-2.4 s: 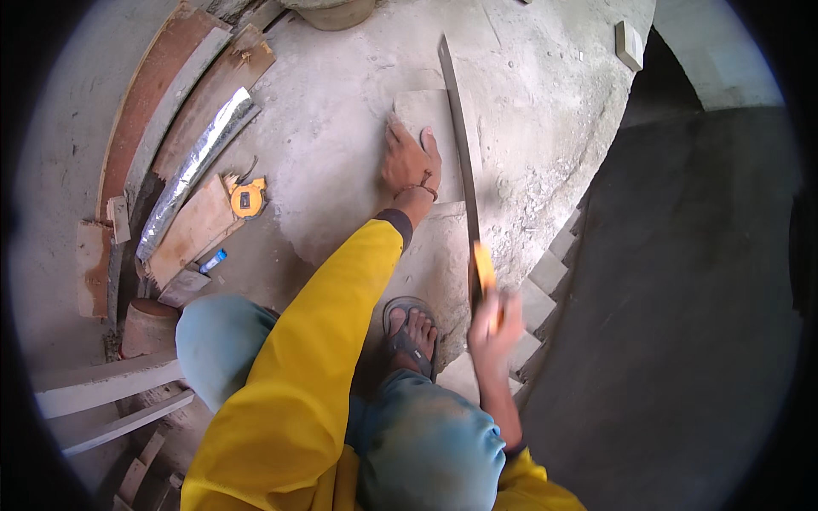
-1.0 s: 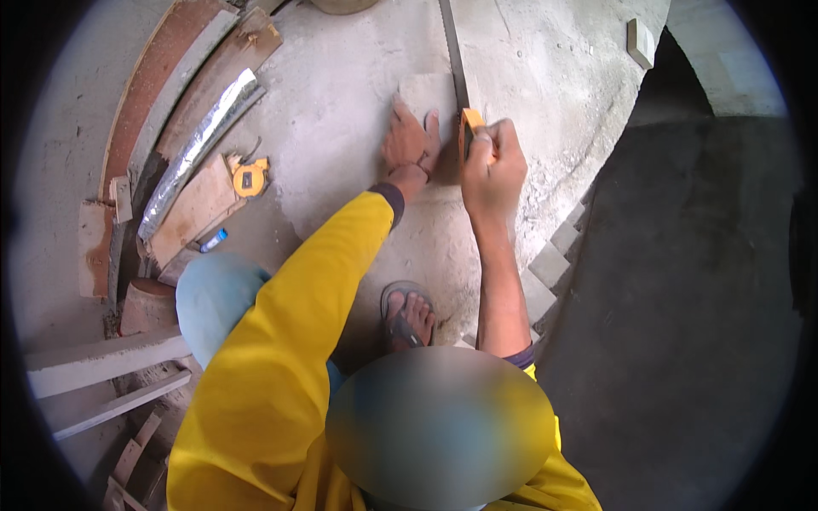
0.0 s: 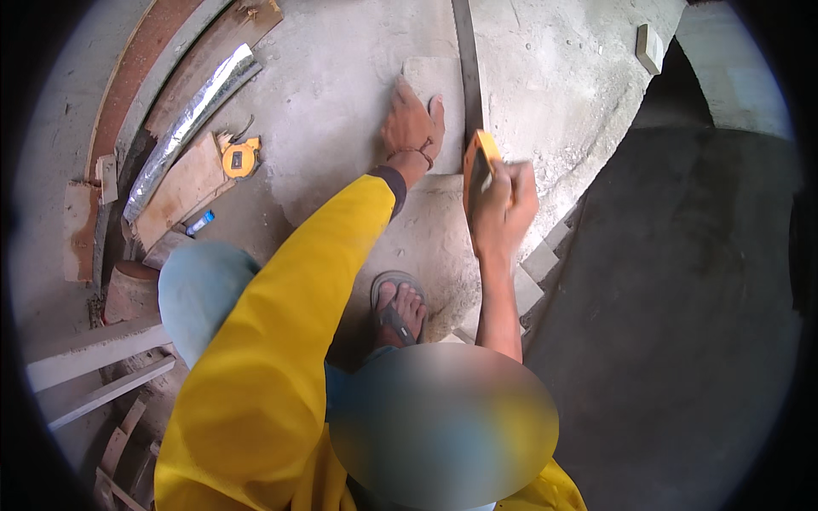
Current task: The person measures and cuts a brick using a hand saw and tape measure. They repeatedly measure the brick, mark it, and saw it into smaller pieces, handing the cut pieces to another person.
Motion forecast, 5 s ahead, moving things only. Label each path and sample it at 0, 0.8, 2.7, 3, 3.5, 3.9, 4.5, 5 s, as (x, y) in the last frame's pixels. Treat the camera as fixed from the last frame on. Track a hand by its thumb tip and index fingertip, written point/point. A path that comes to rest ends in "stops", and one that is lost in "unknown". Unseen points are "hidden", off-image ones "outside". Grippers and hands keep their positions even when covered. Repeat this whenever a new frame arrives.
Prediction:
hand saw with orange-yellow handle: (473, 109) (470, 212) (523, 157) (552, 223) (500, 204) (540, 149) (478, 129) (480, 204)
left hand: (434, 104)/(394, 84) (429, 99)/(386, 81) (432, 88)/(393, 71) (429, 84)/(391, 68) (435, 86)/(393, 66) (434, 86)/(391, 65) stops
right hand: (500, 187)/(491, 189) (486, 320)/(479, 316) (519, 272)/(547, 244) (541, 333)/(576, 307) (496, 303)/(520, 259) (538, 230)/(566, 204) (492, 226)/(501, 204) (491, 330)/(500, 313)

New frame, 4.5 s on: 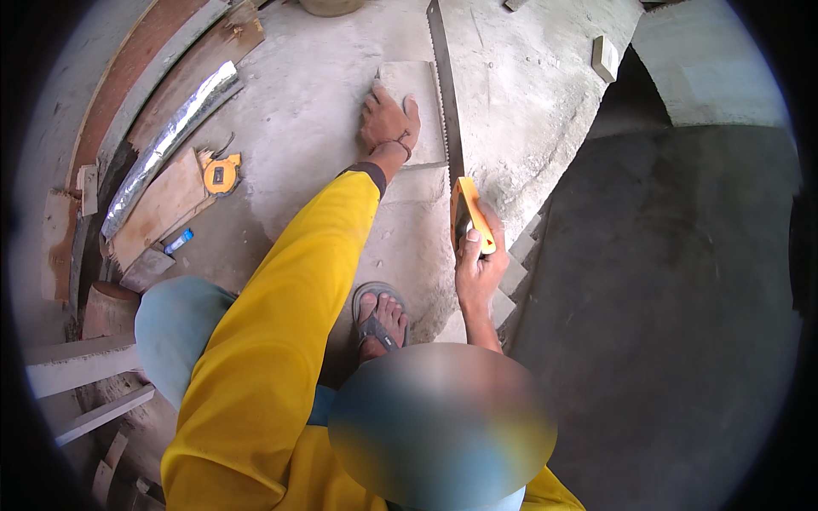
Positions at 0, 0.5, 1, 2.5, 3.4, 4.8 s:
hand saw with orange-yellow handle: (454, 138) (458, 208) (448, 166) (458, 192) (449, 226) (445, 235)
left hand: (410, 99)/(373, 84) (406, 99)/(368, 84) (405, 100)/(368, 85) (425, 117)/(413, 86) (420, 108)/(417, 81) (418, 102)/(415, 73)
right hand: (471, 227)/(478, 207) (479, 325)/(485, 310) (460, 263)/(470, 247) (452, 310)/(473, 280) (436, 333)/(458, 307) (445, 329)/(460, 307)

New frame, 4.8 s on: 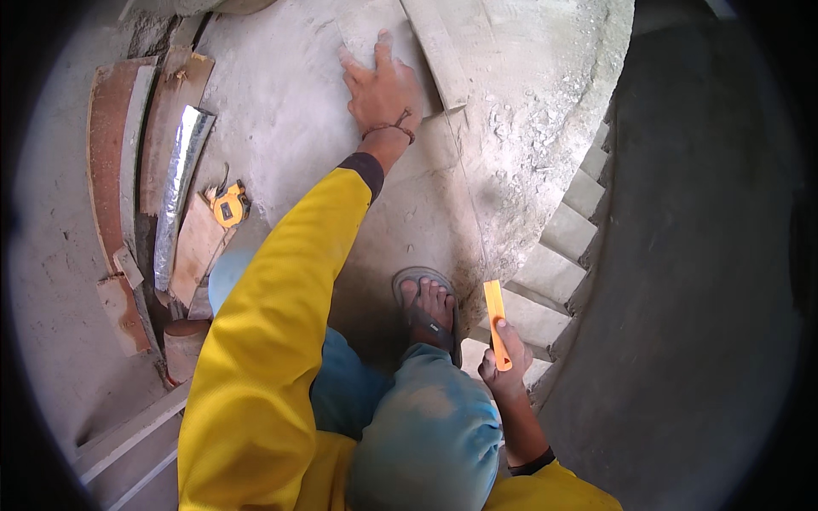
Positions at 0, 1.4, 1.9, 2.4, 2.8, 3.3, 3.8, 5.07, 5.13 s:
hand saw with orange-yellow handle: (473, 211) (477, 213) (461, 157) (467, 170) (455, 127) (454, 135) (462, 141) (448, 96) (449, 98)
right hand: (484, 321)/(498, 297) (488, 333)/(502, 311) (474, 281)/(485, 252) (479, 304)/(493, 276) (469, 230)/(482, 200) (482, 259)/(490, 232) (490, 271)/(502, 243) (479, 218)/(484, 191) (480, 213)/(485, 183)

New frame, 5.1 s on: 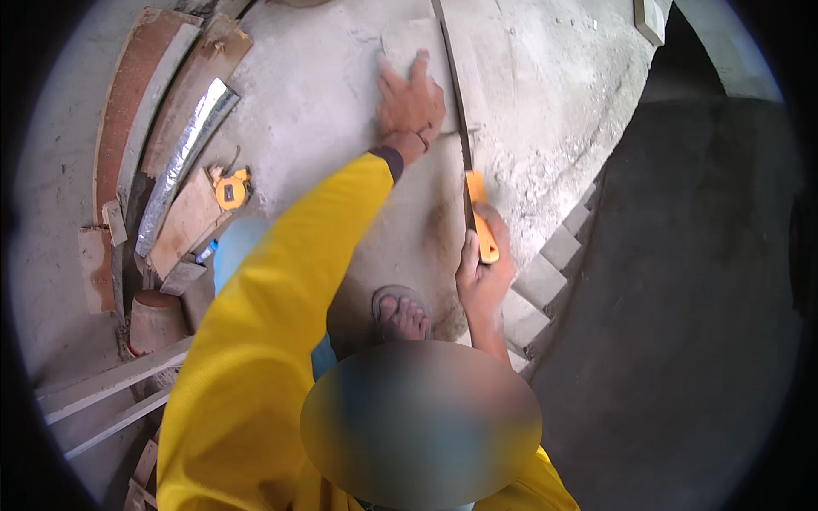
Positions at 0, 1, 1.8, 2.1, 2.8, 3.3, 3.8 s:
hand saw with orange-yellow handle: (463, 130) (466, 108) (467, 160) (462, 175) (463, 125) (463, 123) (470, 120)
left hand: (430, 83)/(422, 53) (419, 72)/(408, 42) (423, 74)/(415, 44) (425, 66)/(418, 37) (430, 71)/(425, 39) (433, 72)/(428, 42) (437, 64)/(432, 36)
right hand: (470, 239)/(479, 213) (452, 210)/(467, 185) (464, 259)/(476, 234) (455, 273)/(470, 250) (474, 229)/(480, 210) (478, 227)/(485, 212) (475, 231)/(484, 216)

